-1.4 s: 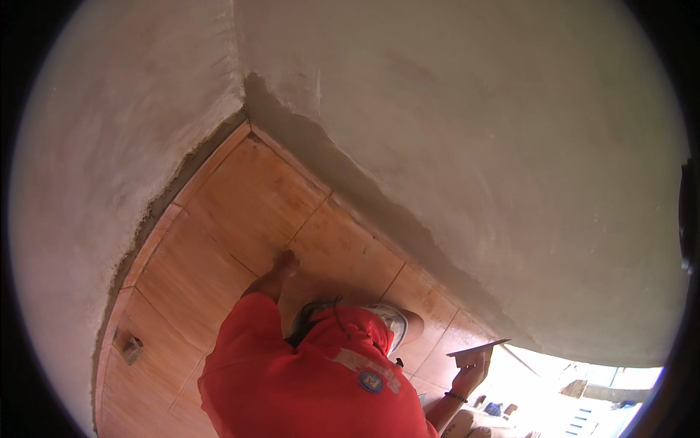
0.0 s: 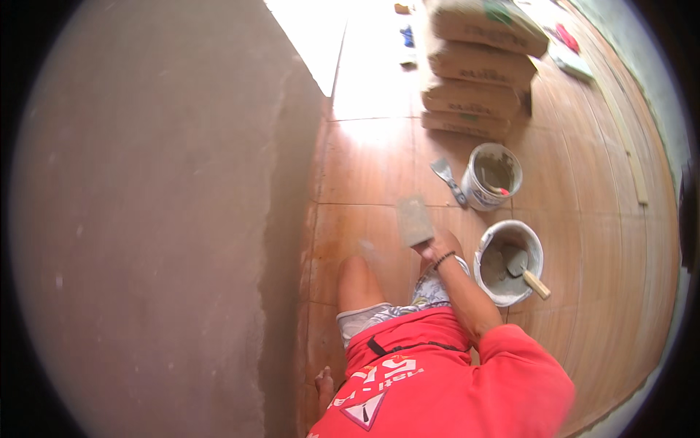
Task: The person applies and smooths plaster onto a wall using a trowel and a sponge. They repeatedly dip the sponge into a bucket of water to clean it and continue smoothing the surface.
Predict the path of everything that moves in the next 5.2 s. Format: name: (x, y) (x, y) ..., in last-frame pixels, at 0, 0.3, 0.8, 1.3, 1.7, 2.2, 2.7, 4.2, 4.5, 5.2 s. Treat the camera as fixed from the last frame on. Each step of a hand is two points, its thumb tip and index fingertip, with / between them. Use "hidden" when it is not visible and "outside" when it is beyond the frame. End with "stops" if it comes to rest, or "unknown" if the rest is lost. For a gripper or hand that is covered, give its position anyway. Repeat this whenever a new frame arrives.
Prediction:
long rectangular grey plastering trowel: (415, 221) (423, 205) (448, 199) stops
white plaster bucket: (507, 263) (507, 263) (507, 263) (507, 263) (507, 263) (507, 263) (513, 266) (532, 233) stops
left hand: (329, 367)/(333, 370) (313, 369)/(316, 371) (314, 344)/(317, 348) (332, 248)/(369, 225) (355, 226)/(379, 225) (294, 264)/(296, 266) (310, 280)/(312, 280) (321, 288)/(321, 286) (375, 205)/(364, 196) (376, 144)/(360, 135)
right hand: (422, 218)/(416, 217) (430, 210)/(425, 209) (462, 223)/(459, 225) (326, 288)/(319, 269) (391, 224)/(395, 214) (552, 318)/(547, 316) (508, 297)/(509, 294) (507, 289)/(499, 294) (488, 260)/(487, 270) (393, 79)/(393, 82)

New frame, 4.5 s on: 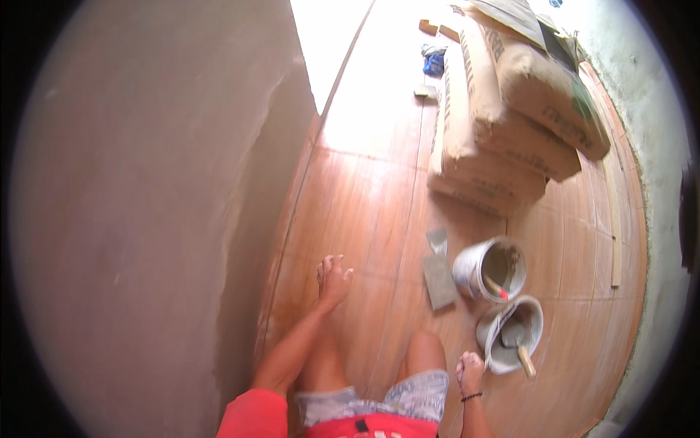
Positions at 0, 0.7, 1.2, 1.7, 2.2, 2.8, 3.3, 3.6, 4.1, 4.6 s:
small trowel with wooden block handle: (425, 92) (425, 92) (424, 93) (383, 124) (405, 226) (378, 302) (395, 335) (410, 337) (401, 333) (410, 310)
left hand: (351, 271)/(339, 255) (363, 186)/(345, 170) (364, 191)/(346, 175) (362, 188)/(344, 172) (365, 196)/(362, 190) (363, 287)/(364, 289) (395, 324)/(391, 324) (401, 340)/(398, 335) (372, 309)/(366, 308) (354, 312)/(345, 312)
right hand: (465, 353)/(461, 362) (402, 110)/(401, 113) (423, 96)/(421, 99) (387, 137)/(386, 137) (417, 236)/(415, 238) (388, 309)/(386, 312) (401, 315)/(390, 325) (390, 328)/(385, 338) (408, 333)/(402, 327) (409, 315)/(408, 306)

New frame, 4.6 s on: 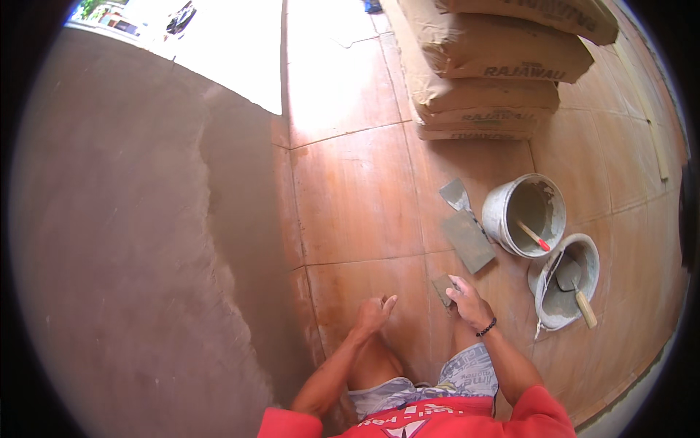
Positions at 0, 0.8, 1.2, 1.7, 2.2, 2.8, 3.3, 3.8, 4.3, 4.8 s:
small trowel with wooden block handle: (445, 289) (427, 254) (390, 113) (395, 111) (389, 109) (397, 119) (389, 113) (245, 68) (249, 90) (250, 86)
left hand: (393, 300)/(386, 300) (355, 147)/(329, 140) (354, 156)/(330, 148) (357, 159)/(334, 152) (359, 163)/(337, 155) (345, 129)/(327, 118) (349, 129)/(330, 117) (353, 133)/(337, 123) (359, 137)/(344, 130) (358, 138)/(340, 128)
right hand: (447, 292)/(446, 279) (442, 258)/(441, 254) (401, 110)/(410, 111) (406, 115)/(415, 113) (406, 124)/(403, 113) (414, 128)/(416, 117) (406, 122)/(408, 109) (265, 87)/(264, 88) (261, 108)/(265, 110) (261, 103)/(266, 107)

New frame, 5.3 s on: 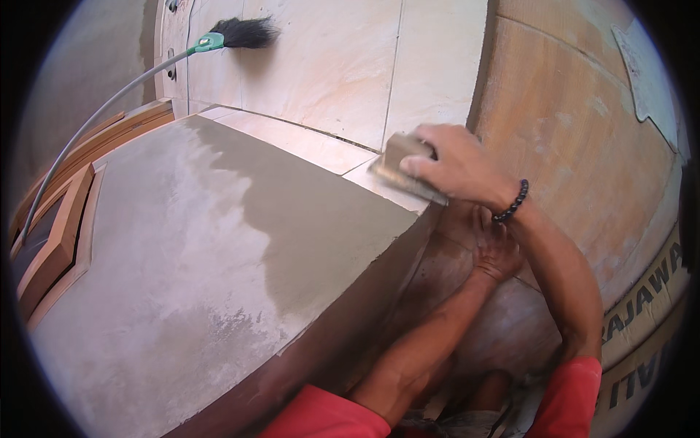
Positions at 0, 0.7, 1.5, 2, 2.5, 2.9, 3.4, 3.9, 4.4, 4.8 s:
small trowel with wooden block handle: (405, 169) (390, 309) (352, 307) (333, 364) (402, 271) (408, 243) (401, 295) (445, 205) (410, 177) (384, 182)
left hand: (528, 241)/(518, 204) (521, 228)/(515, 198) unknown
right hand: (411, 161)/(419, 150) (397, 317)/(413, 280) (353, 330)/(377, 284) (340, 372)/(354, 334) (383, 296)/(406, 257) (406, 264)/(423, 236) (412, 297)/(426, 260) (452, 207)/(439, 155) (399, 173)/(402, 156) (380, 184)/(380, 159)

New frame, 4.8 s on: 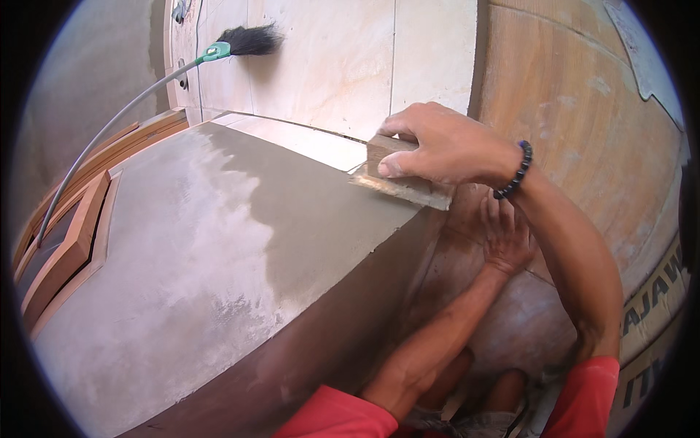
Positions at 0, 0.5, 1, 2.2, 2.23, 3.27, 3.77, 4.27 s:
small trowel with wooden block handle: (396, 172) (455, 136) (409, 299) (441, 375) (458, 384) outside (551, 409) (562, 384)
left hand: (535, 230)/(524, 198) (534, 225)/(521, 194) (539, 223)/(527, 189) (542, 208)/(524, 171) (540, 207)/(522, 170) (443, 327)/(446, 315) (405, 344)/(408, 332) (382, 351)/(384, 340)
right hand: (392, 173)/(393, 150) (448, 137)/(452, 118) (408, 306)/(420, 270) (429, 385)/(461, 351) (443, 396)/(481, 362) outside (552, 414)/(555, 409) (564, 389)/(567, 383)

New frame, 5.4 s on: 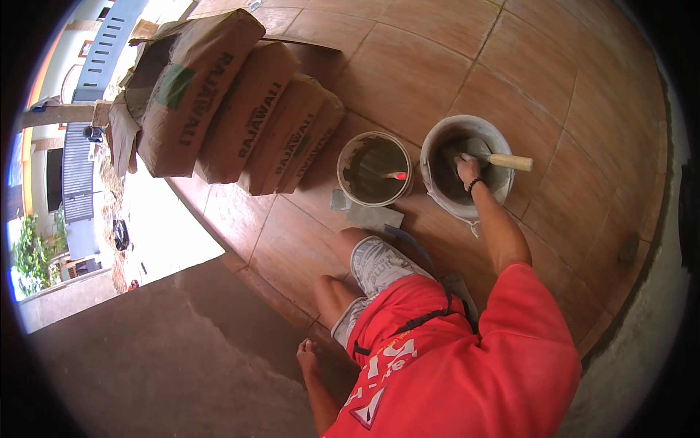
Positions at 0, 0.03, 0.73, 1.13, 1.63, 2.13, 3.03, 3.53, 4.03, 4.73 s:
small trowel with wooden block handle: (455, 164) (455, 164) (454, 194) (459, 190) (414, 198) (259, 248) (224, 263) (224, 276) (215, 275) (223, 263)
left hand: (307, 342)/(308, 339) (307, 342)/(308, 339) (300, 333)/(301, 329) (300, 319)/(300, 314) (304, 300)/(303, 297) (289, 254)/(275, 250) (272, 234)/(260, 237) stops
right hand: (454, 157)/(455, 153) (454, 158)/(455, 154) (452, 179)/(450, 181) (468, 182)/(463, 184) (423, 184)/(403, 192) (254, 239)/(256, 238) (228, 263)/(222, 257) (234, 273)/(221, 270) (218, 277)/(217, 264) (223, 268)/(224, 255)

